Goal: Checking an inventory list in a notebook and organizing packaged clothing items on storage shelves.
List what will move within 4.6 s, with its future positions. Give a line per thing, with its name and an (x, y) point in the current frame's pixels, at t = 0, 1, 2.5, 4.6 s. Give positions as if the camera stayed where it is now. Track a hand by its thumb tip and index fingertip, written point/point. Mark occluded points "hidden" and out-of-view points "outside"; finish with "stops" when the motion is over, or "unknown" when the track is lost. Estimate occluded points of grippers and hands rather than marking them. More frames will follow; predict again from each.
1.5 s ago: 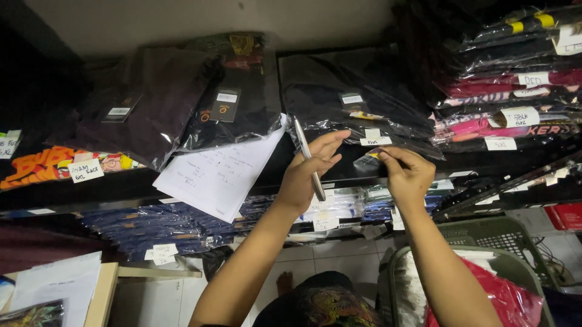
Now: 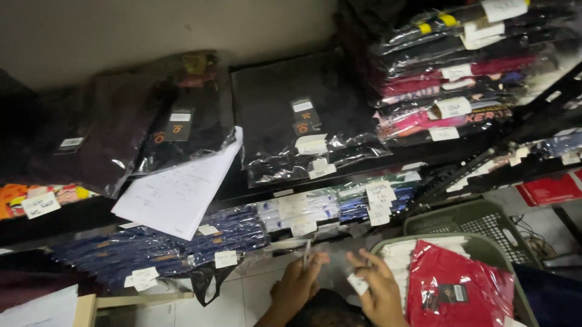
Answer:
silver pen: (306, 254) (282, 308) hidden (248, 238)
small white paper size label: (357, 283) outside outside hidden
left hand: (319, 259)/(330, 263) (304, 324)/(299, 322) outside (247, 213)/(242, 199)
right hand: (360, 283)/(354, 277) (302, 310)/(303, 307) outside (329, 161)/(314, 153)

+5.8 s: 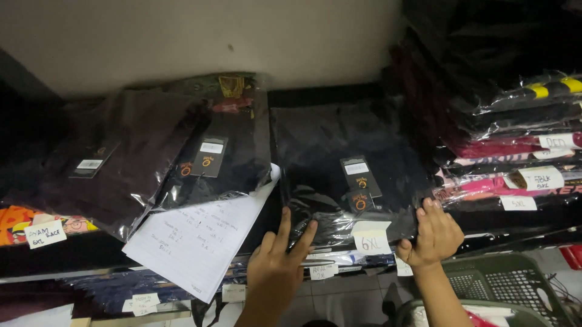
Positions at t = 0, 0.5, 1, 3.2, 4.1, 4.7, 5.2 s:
red-edged lined notebook: (198, 238) (198, 238) (198, 238) (225, 231) (161, 207) (151, 213) (159, 211)
silver pen: hidden hidden outside outside (210, 248) (204, 243) (195, 237)
bagged dark purple shirt: (114, 159) (114, 159) (114, 159) (104, 142) stops
left hand: (308, 246)/(315, 223) (276, 280)/(305, 246) outside (105, 218)/(97, 166) (113, 268)/(138, 260) (123, 262)/(140, 248) (128, 259)/(147, 247)
right hand: (405, 245)/(420, 210) (404, 245)/(423, 212) outside (199, 315)/outside (192, 206)/(200, 204) (178, 243)/(180, 238) (164, 236)/(177, 248)

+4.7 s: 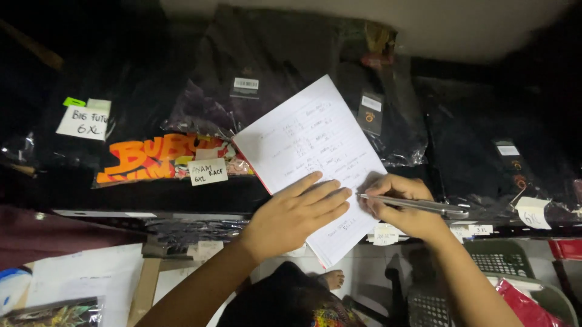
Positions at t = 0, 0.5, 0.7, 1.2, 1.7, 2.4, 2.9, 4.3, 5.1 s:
silver pen: (414, 204) (409, 198) (407, 199) (409, 201) (408, 202) (411, 203) (410, 204) (507, 307) (533, 299)
bagged black shirt with 6XL label: (505, 150) (505, 150) (505, 150) (505, 150) (505, 150) (505, 150) (505, 150) (490, 193) (480, 197)
left hand: (320, 213)/(352, 202) (321, 211)/(346, 202) (321, 211)/(349, 201) (324, 213)/(348, 201) (322, 215)/(348, 201) (324, 214)/(348, 201) (324, 213)/(348, 200) (319, 233)/(357, 212) unknown
right hand: (370, 201)/(371, 196) (356, 192)/(374, 206) (351, 192)/(369, 208) (358, 194)/(374, 206) (356, 191)/(374, 207) (361, 192)/(378, 208) (359, 188)/(381, 207) (513, 280)/(518, 290) (526, 263)/(542, 283)

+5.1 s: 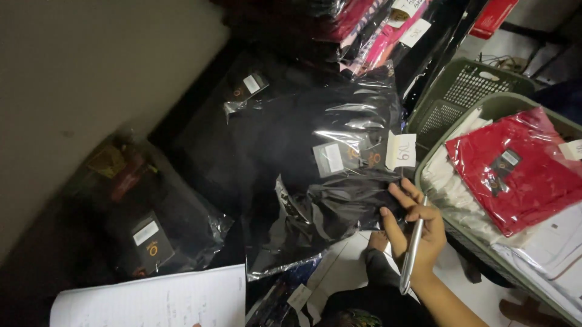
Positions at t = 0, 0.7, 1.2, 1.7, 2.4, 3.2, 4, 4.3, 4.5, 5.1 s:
silver pen: (414, 245) (399, 252) (354, 234) (264, 237) outside outside outside outside outside outside
bagged black shirt with 6XL label: (320, 171) (318, 169) (288, 172) (231, 155) (235, 197) stops
right hand: (386, 212)/(407, 221) (350, 253)/(397, 227) (321, 184)/(370, 206) (236, 203)/(247, 196) outside outside outside outside outside outside

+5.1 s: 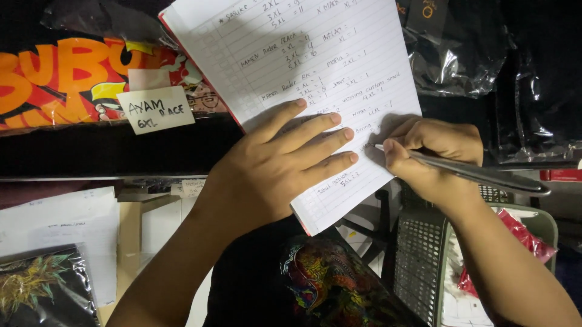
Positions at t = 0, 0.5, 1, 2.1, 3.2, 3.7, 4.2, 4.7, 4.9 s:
silver pen: (462, 168) (464, 170) (465, 170) (467, 170) (469, 170) (470, 169) (475, 167) (472, 165) (470, 165)
left hand: (315, 164)/(354, 156) (314, 166)/(354, 157) (322, 169)/(355, 157) (318, 166)/(357, 156) (313, 159)/(356, 155) (310, 157)/(356, 155) (327, 169)/(357, 157) (334, 183)/(359, 161) (333, 185)/(359, 159)
right hand: (383, 139)/(404, 163) (388, 137)/(407, 160) (390, 137)/(407, 161) (394, 134)/(410, 157) (396, 132)/(415, 158) (395, 129)/(414, 157) (404, 129)/(424, 158) (403, 132)/(423, 155) (398, 129)/(418, 155)

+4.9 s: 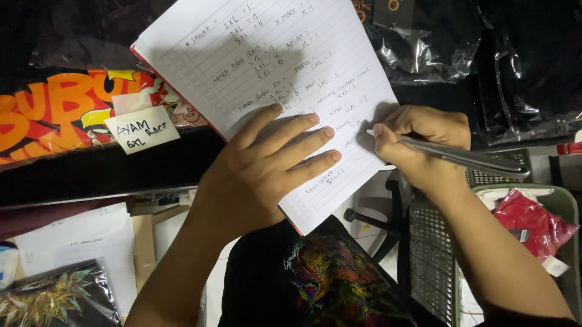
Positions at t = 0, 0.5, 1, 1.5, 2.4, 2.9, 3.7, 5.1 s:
red-edged lined notebook: (273, 94) (278, 91) (276, 80) (278, 83) (275, 97) stops
silver pen: (447, 151) (489, 135) (448, 170) (453, 163) (443, 153) (444, 155) (449, 157) (449, 157)
left hand: (311, 185)/(336, 156) (299, 164)/(333, 154) (321, 193)/(356, 162) (328, 207)/(353, 162) (294, 169)/(345, 163) (290, 173)/(345, 165) (296, 173)/(345, 165) (302, 172)/(348, 163)
right hand: (375, 122)/(397, 146) (425, 104)/(442, 129) (375, 151)/(387, 159) (376, 152)/(390, 155) (366, 138)/(391, 158) (372, 133)/(396, 153) (377, 132)/(403, 156) (377, 129)/(397, 151)

